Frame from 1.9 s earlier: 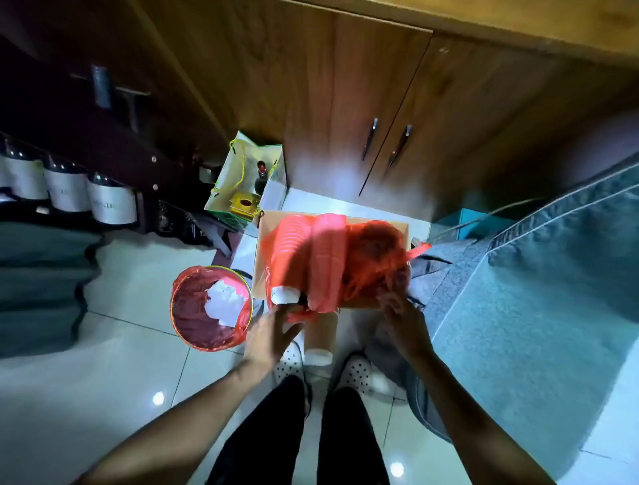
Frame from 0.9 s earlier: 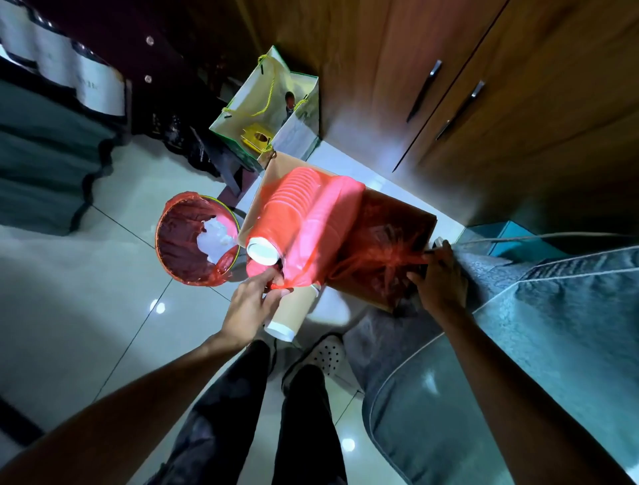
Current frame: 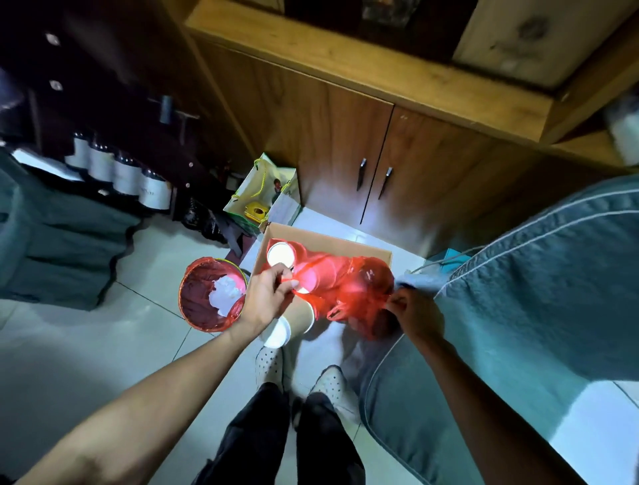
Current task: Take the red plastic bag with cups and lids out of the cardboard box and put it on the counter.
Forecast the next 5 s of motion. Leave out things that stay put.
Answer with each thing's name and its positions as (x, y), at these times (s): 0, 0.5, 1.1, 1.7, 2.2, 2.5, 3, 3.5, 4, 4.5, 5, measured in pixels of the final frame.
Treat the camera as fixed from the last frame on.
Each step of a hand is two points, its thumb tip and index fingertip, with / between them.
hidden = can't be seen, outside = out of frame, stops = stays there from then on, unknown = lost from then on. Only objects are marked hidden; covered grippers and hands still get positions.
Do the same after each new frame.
red plastic bag of paper cups: (300, 287) (301, 298) (326, 346) outside hidden hidden hidden hidden hidden hidden hidden
red plastic bag of lids: (361, 295) (390, 367) outside hidden hidden hidden hidden hidden hidden hidden hidden
left hand: (295, 282)/(287, 286) (307, 276)/(295, 279) (404, 355)/(370, 369) unknown
right hand: (388, 303)/(390, 304) (421, 331)/(426, 342) outside unknown

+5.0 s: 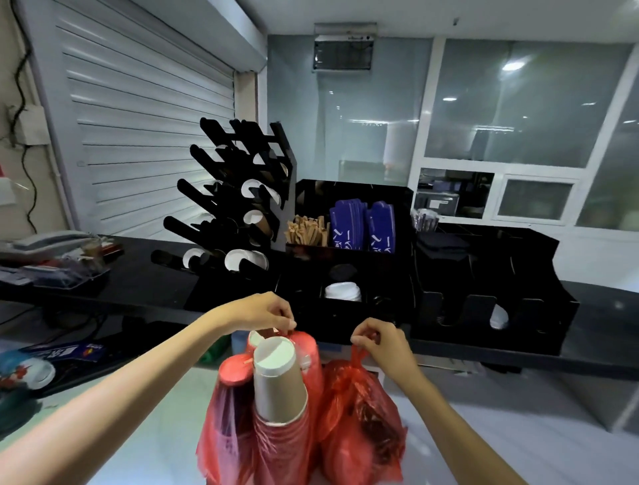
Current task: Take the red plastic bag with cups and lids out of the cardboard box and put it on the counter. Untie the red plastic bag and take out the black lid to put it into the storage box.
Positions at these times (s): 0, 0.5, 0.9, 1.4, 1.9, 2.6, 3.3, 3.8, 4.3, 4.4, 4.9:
red plastic bag of lids: (359, 425) (367, 427) (399, 435) (435, 443) (436, 456) (435, 466) (420, 465) (421, 453) (429, 459) stops
left hand: (295, 323)/(292, 327) (363, 348)/(365, 343) (401, 373)/(412, 361) (433, 399)/(447, 378) (448, 420)/(436, 397) (429, 440)/(425, 432) (407, 430)/(406, 426) (385, 416)/(385, 413) (405, 408)/(404, 401) (425, 420)/(416, 401) (420, 432)/(411, 415)
right hand: (353, 342)/(354, 344) (394, 356)/(394, 357) (445, 360)/(446, 361) (482, 386)/(488, 388) (478, 421)/(482, 422) (439, 420)/(422, 411) (425, 426)/(432, 429) (442, 410)/(450, 412) (437, 414)/(430, 389) (433, 423)/(422, 395) (436, 422)/(431, 406)

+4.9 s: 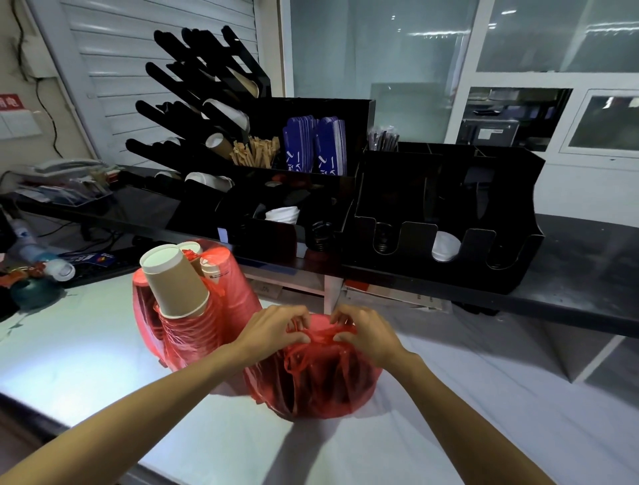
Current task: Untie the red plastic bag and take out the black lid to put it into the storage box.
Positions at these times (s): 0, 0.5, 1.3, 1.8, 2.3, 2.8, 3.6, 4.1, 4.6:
red plastic bag of lids: (315, 367) (312, 351) (320, 365) (320, 364) (324, 370) (323, 401) (314, 371) (308, 354) (317, 364)
left hand: (311, 342)/(306, 327) (282, 305)/(284, 292) (257, 325)/(262, 315) (303, 338)/(310, 326) (299, 380)/(304, 370) (290, 427)/(268, 431) (304, 376)/(298, 341) (301, 325)/(304, 292) (303, 339)/(302, 305)
right hand: (334, 337)/(333, 323) (357, 316)/(360, 307) (397, 337)/(405, 335) (329, 338)/(326, 318) (354, 389)/(353, 383) (366, 430)/(387, 449) (323, 368)/(332, 346) (334, 320)/(339, 300) (335, 327)/(346, 315)

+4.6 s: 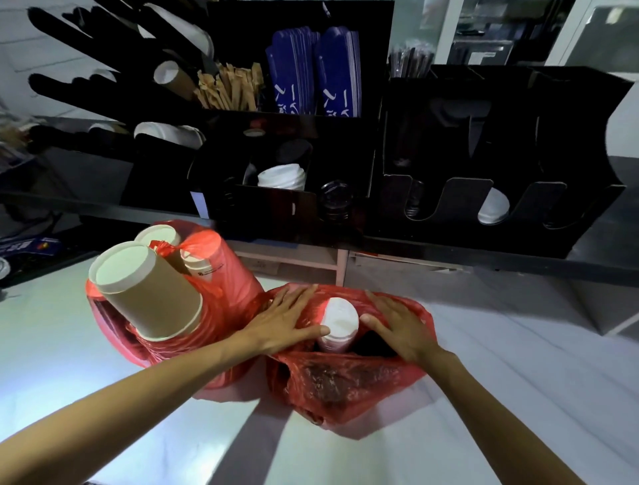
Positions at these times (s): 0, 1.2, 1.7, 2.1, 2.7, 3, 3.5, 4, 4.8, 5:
red plastic bag of lids: (344, 357) (352, 381) (349, 386) (347, 385) (347, 388) (345, 386) (361, 382) (354, 387) (364, 387) (364, 387)
stack of black lids: (371, 343) (371, 343) (371, 343) (371, 343) (365, 368) (381, 358) (433, 328) (432, 394) (450, 382) (451, 396)
left hand: (326, 332)/(316, 286) (331, 400)/(327, 339) (319, 420)/(308, 339) (345, 385)/(347, 338) (334, 379)/(343, 343) (335, 377)/(345, 344) (366, 367)/(367, 348) (355, 412)/(351, 363) (384, 381)/(377, 350) (387, 380)/(381, 352)
right hand: (364, 314)/(367, 292) (369, 397)/(391, 341) (377, 414)/(406, 352) (373, 375)/(382, 331) (356, 396)/(369, 344) (366, 385)/(379, 336) (411, 357)/(429, 306) (417, 426)/(427, 365) (436, 417)/(442, 357) (442, 435)/(437, 366)

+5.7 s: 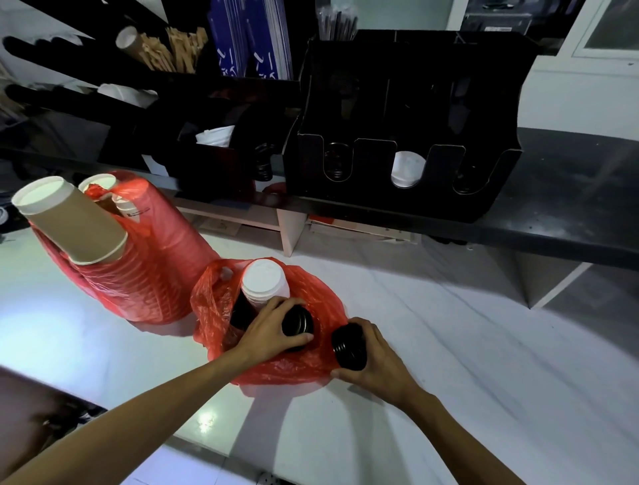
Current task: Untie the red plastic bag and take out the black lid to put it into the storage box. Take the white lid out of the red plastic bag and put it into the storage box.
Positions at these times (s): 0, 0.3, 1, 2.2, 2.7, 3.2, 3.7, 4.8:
stack of black lids: (348, 346) (353, 336) (407, 220) (479, 125) (480, 131) (484, 138) (482, 151) (466, 169)
stack of black lids: (297, 322) (293, 311) (330, 214) (347, 116) (341, 131) (339, 132) (337, 139) (338, 145)
left hand: (311, 336)/(304, 302) (310, 325)/(306, 290) (349, 233)/(347, 182) (367, 125)/(364, 93) (360, 117)/(362, 102) (356, 114)/(358, 112) (347, 128)/(352, 118) (260, 296)/(264, 252)
right hand: (329, 371)/(345, 322) (332, 362)/(350, 313) (382, 242)/(412, 177) (458, 151)/(480, 89) (455, 158)/(474, 95) (459, 159)/(475, 100) (469, 157)/(471, 121) (292, 284)/(286, 270)

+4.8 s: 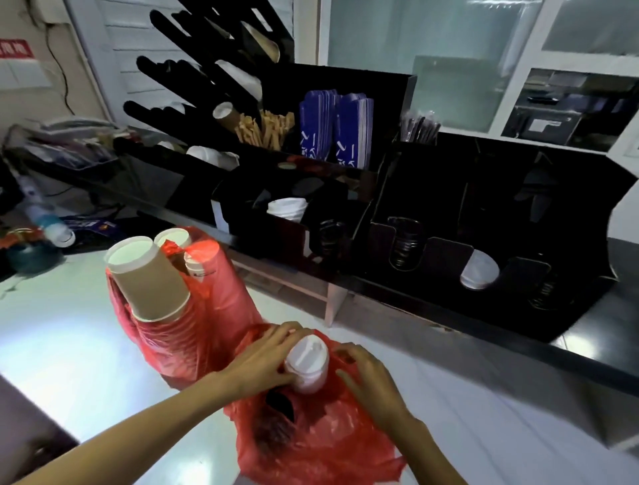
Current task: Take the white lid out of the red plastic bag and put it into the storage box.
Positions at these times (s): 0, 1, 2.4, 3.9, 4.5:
stack of white lids: (307, 357) (313, 352) (309, 308) (277, 380) (270, 379)
left hand: (302, 378)/(313, 328) (303, 374)/(320, 322) (300, 342)/(307, 274) (261, 409)/(291, 356) (260, 411)/(287, 353)
right hand: (337, 370)/(332, 352) (330, 376)/(331, 352) (302, 319)/(305, 306) (302, 403)/(324, 350) (299, 406)/(321, 346)

